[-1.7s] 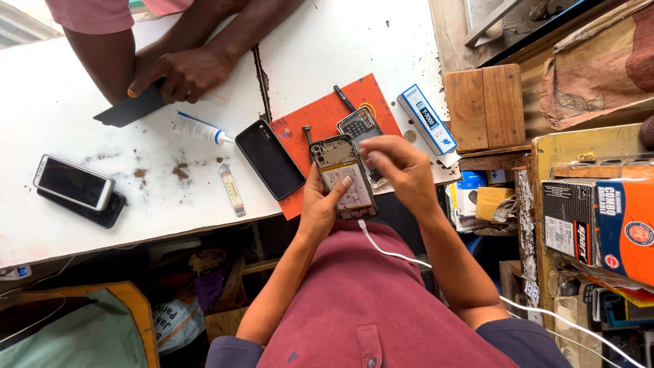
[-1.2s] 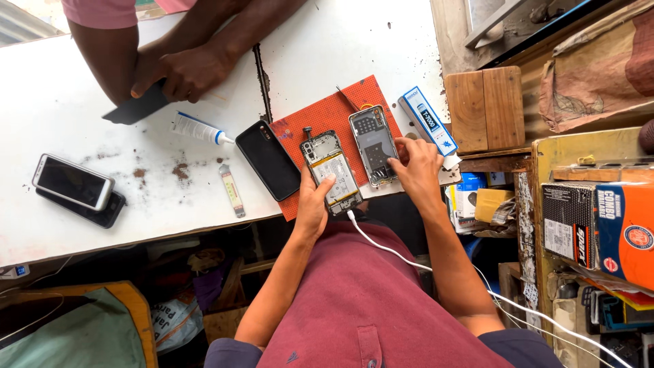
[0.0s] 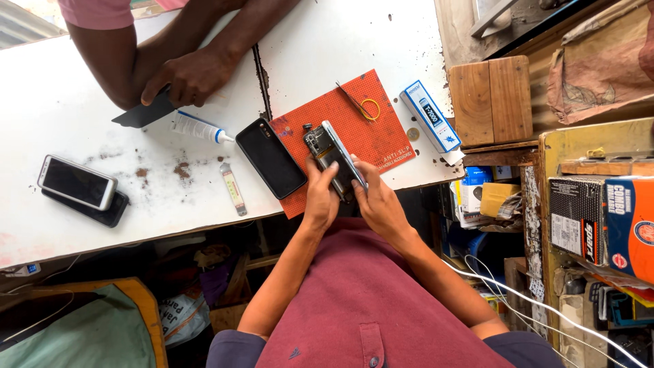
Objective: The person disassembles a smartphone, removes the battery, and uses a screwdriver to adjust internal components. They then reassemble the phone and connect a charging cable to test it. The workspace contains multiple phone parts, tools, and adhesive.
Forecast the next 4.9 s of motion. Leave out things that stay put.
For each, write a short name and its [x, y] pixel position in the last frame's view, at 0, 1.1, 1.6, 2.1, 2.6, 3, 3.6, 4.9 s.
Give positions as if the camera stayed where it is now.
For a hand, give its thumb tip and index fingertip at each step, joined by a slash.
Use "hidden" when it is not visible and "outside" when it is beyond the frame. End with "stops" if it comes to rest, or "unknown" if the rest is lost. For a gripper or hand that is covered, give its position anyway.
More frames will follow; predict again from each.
opened smartphone body with black screen: [327, 162] [352, 152] [369, 165] [371, 168] [370, 168] [370, 168] [370, 168] [360, 159]
smartphone back cover: [344, 153] [362, 150] [377, 159] [382, 161] [383, 161] [382, 161] [382, 161] [362, 157]
left hand: [333, 163]/[326, 148] [368, 154]/[320, 125] [389, 182]/[332, 121] [392, 185]/[337, 123] [393, 185]/[338, 122] [392, 183]/[339, 122] [393, 184]/[340, 123] [375, 176]/[327, 120]
right hand: [355, 183]/[358, 164] [377, 188]/[378, 163] [391, 170]/[386, 154] [390, 172]/[384, 156] [389, 172]/[384, 157] [390, 172]/[385, 157] [390, 173]/[385, 156] [386, 199]/[380, 173]

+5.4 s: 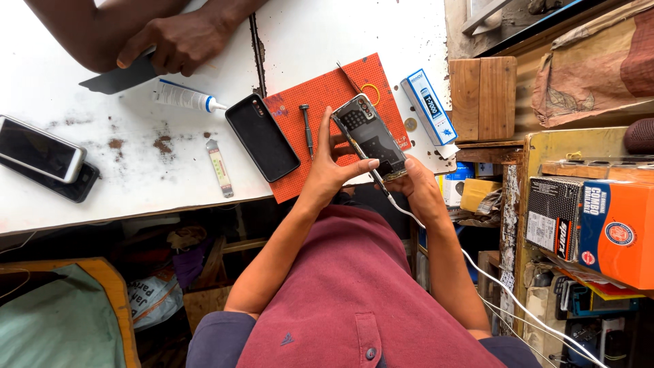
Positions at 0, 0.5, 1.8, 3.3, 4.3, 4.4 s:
opened smartphone body with black screen: [358, 150] [355, 152] [341, 146] [340, 141] [343, 142] [345, 142]
smartphone back cover: [371, 137] [378, 136] [364, 122] [351, 135] stops
white charging cable: [501, 283] [501, 283] [507, 272] [408, 303] [408, 301] [413, 295]
left hand: [376, 165]/[327, 108] [369, 170]/[335, 109] [350, 166]/[317, 106] [361, 154]/[309, 107] [366, 152]/[313, 103] [366, 148]/[316, 102]
right hand: [410, 160]/[386, 156] [418, 150]/[392, 150] [382, 184]/[379, 177] [369, 182]/[373, 162] [372, 180]/[374, 168] [375, 178]/[379, 167]

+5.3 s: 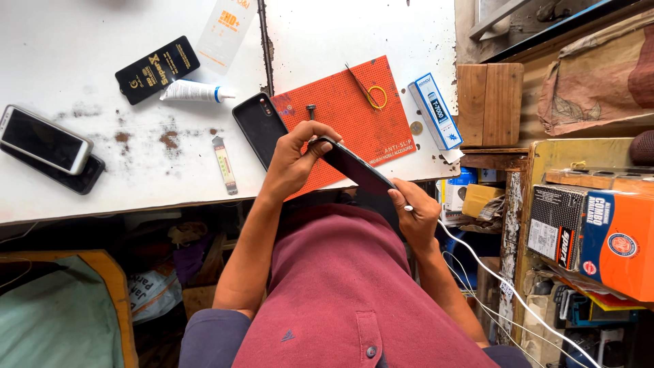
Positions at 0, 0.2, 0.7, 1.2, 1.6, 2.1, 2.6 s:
opened smartphone body with black screen: [356, 169] [356, 167] [354, 164] [356, 159] [359, 178] [366, 185] [368, 185]
white charging cable: [490, 272] [490, 267] [475, 269] [479, 273] [486, 275] [512, 259] [527, 254]
left hand: [332, 144]/[337, 137] [332, 146]/[335, 131] [320, 149]/[324, 125] [312, 149]/[314, 126] [340, 178]/[341, 161] [349, 187]/[350, 173] [356, 186]/[359, 178]
right hand: [391, 189]/[393, 178] [394, 186]/[395, 176] [402, 170]/[390, 165] [376, 191]/[377, 174] [383, 194]/[385, 181] [388, 192]/[395, 175] [376, 191]/[382, 176]

